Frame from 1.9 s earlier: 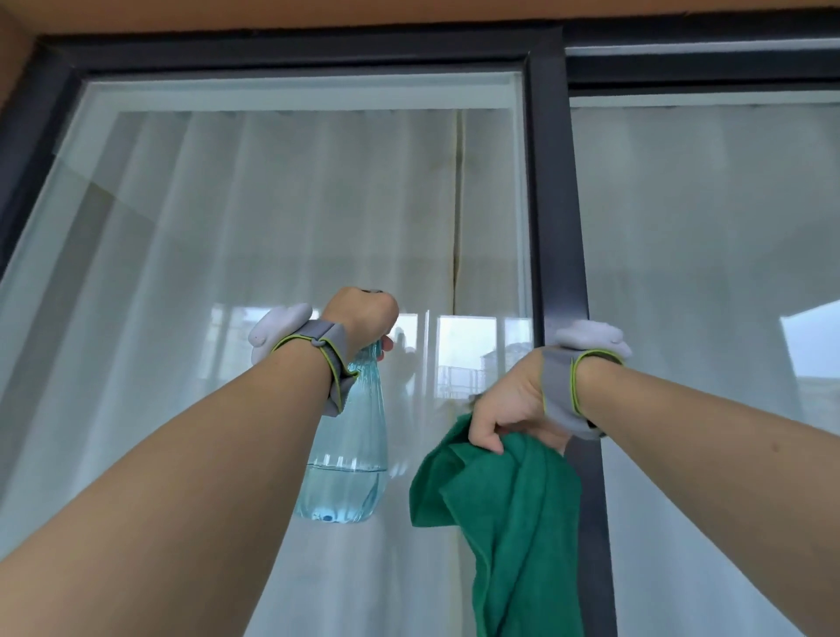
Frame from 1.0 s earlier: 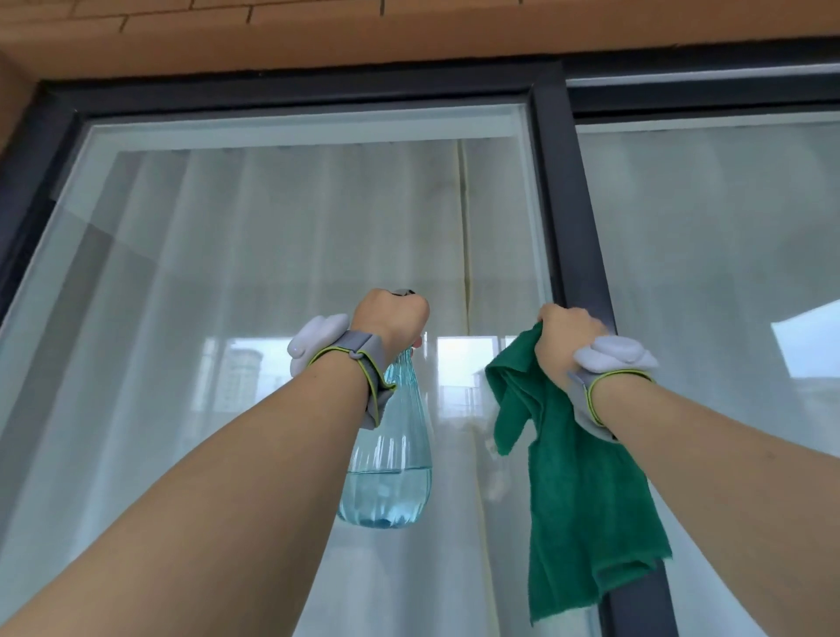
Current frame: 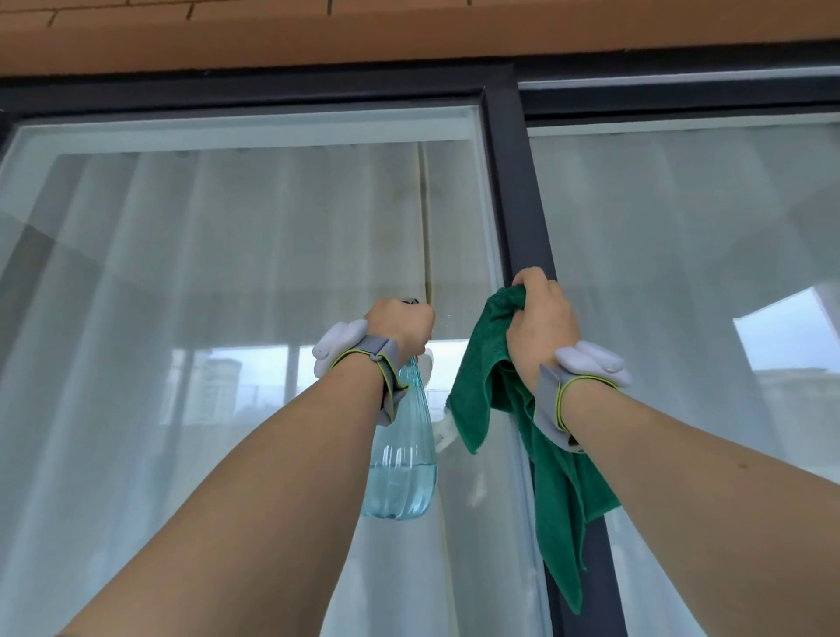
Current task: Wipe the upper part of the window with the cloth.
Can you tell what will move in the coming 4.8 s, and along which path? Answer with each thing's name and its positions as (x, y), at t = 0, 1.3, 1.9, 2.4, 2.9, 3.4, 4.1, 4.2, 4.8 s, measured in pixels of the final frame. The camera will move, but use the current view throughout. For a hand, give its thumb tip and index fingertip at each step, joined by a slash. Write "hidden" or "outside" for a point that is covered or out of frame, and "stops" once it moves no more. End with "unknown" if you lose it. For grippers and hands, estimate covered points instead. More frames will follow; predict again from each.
blue spray bottle: (404, 436) (304, 446) (312, 417) (412, 411) (414, 414) (341, 409) (322, 428) (314, 426) (317, 431)
green cloth: (541, 433) (414, 407) (416, 434) (456, 487) (468, 486) (485, 394) (478, 399) (457, 397) (438, 407)
left hand: (414, 317)/(419, 327) (320, 324)/(324, 327) (336, 302)/(343, 309) (436, 309)/(444, 316) (443, 310)/(447, 320) (363, 289)/(371, 298) (337, 302)/(346, 308) (326, 301)/(335, 310) (328, 312)/(335, 320)
right hand: (535, 314)/(518, 284) (387, 324)/(399, 280) (369, 368)/(395, 311) (404, 413)/(406, 359) (410, 431)/(412, 380) (447, 328)/(452, 277) (448, 331)/(470, 282) (424, 336)/(438, 282) (400, 351)/(408, 295)

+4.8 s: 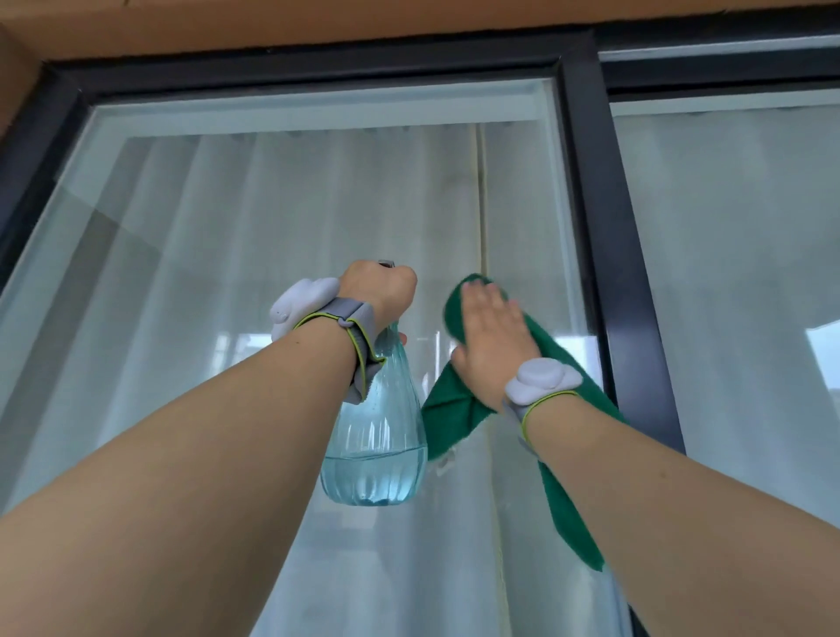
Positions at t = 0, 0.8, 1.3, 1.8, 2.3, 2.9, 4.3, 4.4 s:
blue spray bottle: (381, 418) (209, 460) outside outside outside outside outside outside
green cloth: (505, 401) (388, 399) (162, 423) (25, 447) outside (10, 476) outside outside
left hand: (396, 290)/(403, 300) (238, 342)/(231, 340) (24, 348)/(30, 345) outside outside outside outside outside
right hand: (465, 339)/(476, 278) (380, 335)/(359, 279) (154, 360)/(127, 316) (29, 384)/outside (1, 389)/outside (28, 415)/(1, 369) outside outside

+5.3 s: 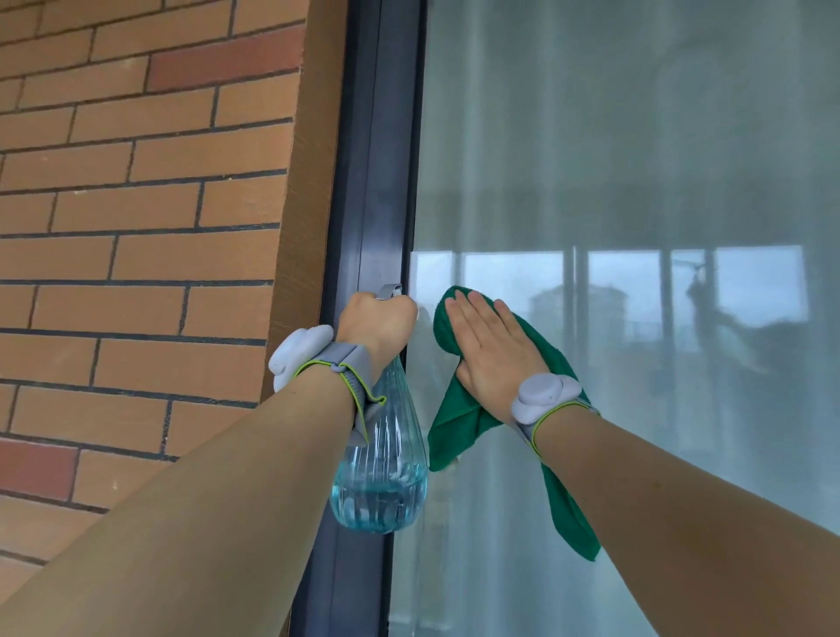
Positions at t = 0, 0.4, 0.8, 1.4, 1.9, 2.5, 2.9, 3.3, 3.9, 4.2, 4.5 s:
blue spray bottle: (386, 440) (404, 423) (399, 419) (542, 455) (441, 451) (457, 417) (468, 409) (476, 418) (532, 388) (571, 400) (532, 389)
green cloth: (496, 407) (517, 421) (556, 425) (706, 486) (552, 478) (589, 385) (617, 399) (650, 411) (780, 373) (769, 355) (629, 233)
left hand: (401, 319)/(402, 319) (419, 299)/(420, 304) (425, 296)/(427, 298) (561, 314)/(567, 328) (460, 309)/(459, 318) (486, 287)/(479, 294) (497, 276)/(489, 280) (497, 281)/(496, 286) (566, 242)/(556, 257) (599, 248)/(593, 255) (567, 235)/(556, 251)
right hand: (471, 361)/(457, 306) (488, 376)/(468, 319) (518, 362)/(480, 327) (645, 402)/(599, 376) (492, 412)/(466, 385) (557, 304)/(534, 266) (555, 353)/(555, 287) (600, 355)/(547, 293) (724, 323)/(672, 247) (751, 303)/(696, 261) (704, 242)/(672, 193)

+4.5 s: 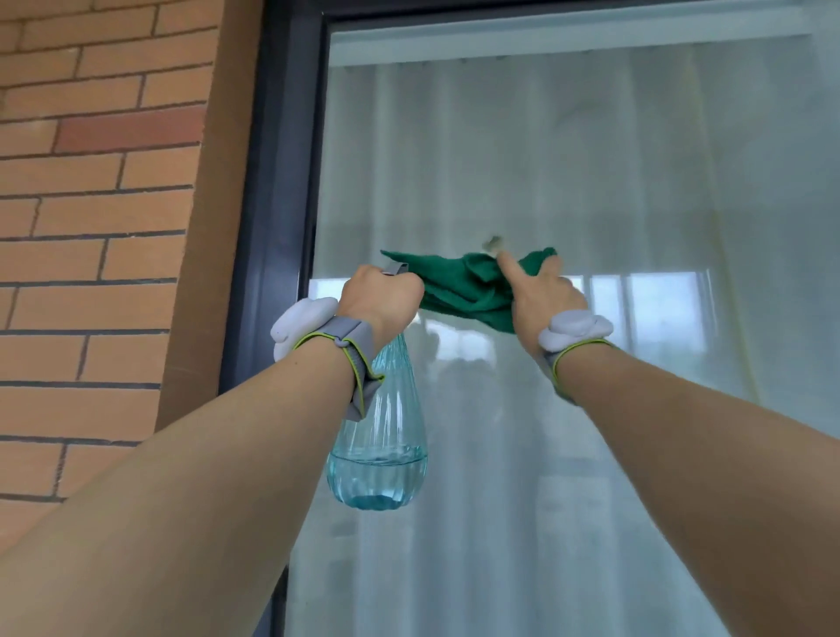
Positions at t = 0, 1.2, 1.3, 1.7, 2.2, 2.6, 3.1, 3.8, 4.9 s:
blue spray bottle: (385, 418) (339, 425) (336, 425) (382, 422) (538, 438) (483, 440) (502, 445) (473, 432) (623, 448)
green cloth: (472, 286) (420, 406) (418, 416) (532, 451) (618, 443) (567, 491) (560, 498) (605, 381) (735, 513)
left hand: (407, 293)/(407, 303) (361, 309)/(364, 317) (357, 309)/(358, 317) (403, 301)/(405, 313) (552, 323)/(542, 332) (519, 323)/(515, 332) (534, 335)/(539, 343) (505, 309)/(491, 314) (632, 331)/(626, 341)
right hand: (523, 294)/(501, 256) (413, 390)/(393, 360) (407, 407)/(384, 381) (488, 411)/(466, 397) (580, 408)/(579, 370) (540, 486)/(519, 439) (538, 500)/(525, 458) (598, 332)/(599, 301) (681, 470)/(654, 432)

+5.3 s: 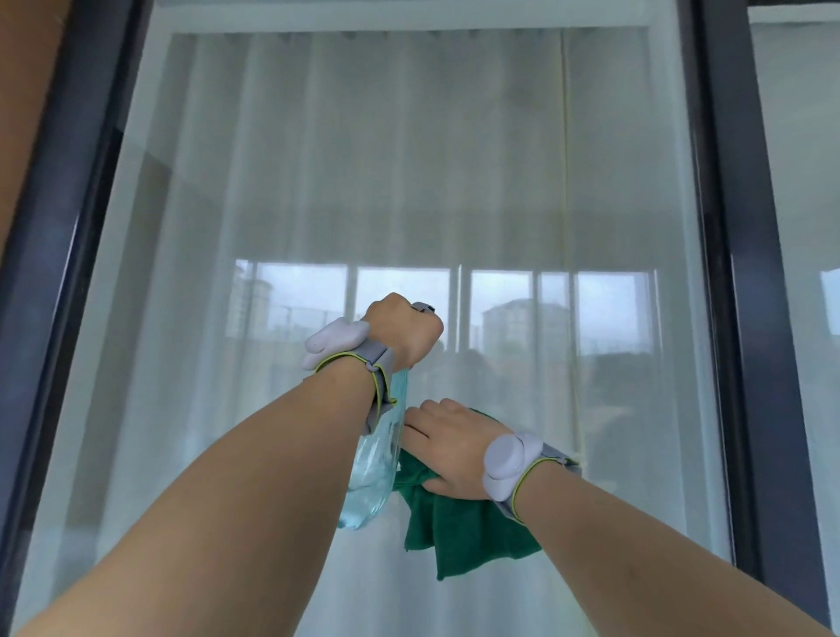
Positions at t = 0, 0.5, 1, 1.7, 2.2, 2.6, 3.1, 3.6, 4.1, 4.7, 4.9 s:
blue spray bottle: (379, 449) (309, 410) (301, 400) (305, 408) (387, 426) (431, 437) (510, 465) (508, 468) (452, 424) (455, 430) (480, 437)
green cloth: (462, 510) (411, 441) (469, 364) (438, 373) (527, 475) (554, 473) (620, 492) (591, 486) (570, 375) (583, 389) (628, 464)
left hand: (416, 324)/(423, 326) (345, 283)/(343, 291) (339, 279)/(335, 282) (336, 284)/(327, 285) (414, 294)/(405, 295) (457, 305)/(453, 311) (542, 330)/(532, 342) (517, 332)/(524, 338) (473, 293)/(472, 295) (473, 294)/(473, 297) (499, 297)/(496, 307)
right hand: (427, 484)/(410, 441) (386, 421)/(369, 385) (459, 326)/(467, 283) (425, 342)/(422, 298) (499, 464)/(467, 423) (519, 455)/(490, 412) (574, 465)/(546, 421) (546, 462)/(526, 419) (557, 343)/(561, 294) (568, 341)/(571, 300) (587, 434)/(564, 392)

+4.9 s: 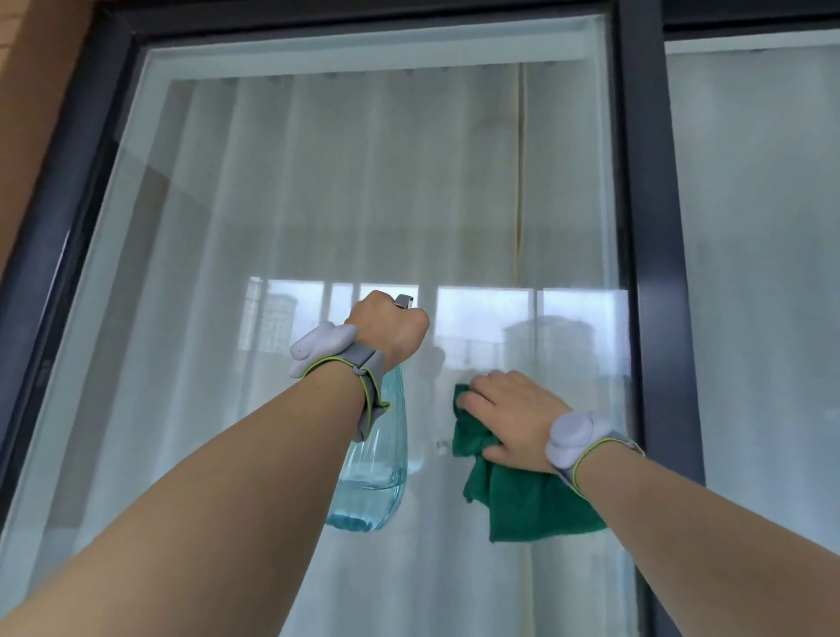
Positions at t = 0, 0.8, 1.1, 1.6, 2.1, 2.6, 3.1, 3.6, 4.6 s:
blue spray bottle: (375, 447) (521, 506) (532, 517) (443, 475) (388, 536) (238, 569) outside outside outside
green cloth: (522, 478) (627, 589) (628, 583) (560, 471) (525, 489) (329, 505) (223, 560) (81, 516) outside
left hand: (402, 318)/(398, 327) (565, 372)/(557, 377) (564, 384)/(566, 391) (470, 348)/(466, 345) (416, 396)/(409, 393) (278, 442)/(289, 434) (110, 506)/(103, 508) (9, 462)/(30, 474) outside
right hand: (487, 448)/(472, 407) (576, 549)/(537, 501) (579, 552)/(547, 501) (539, 439)/(525, 388) (507, 456)/(500, 407) (313, 460)/(313, 407) (224, 517)/(230, 467) (78, 483)/(82, 439) outside

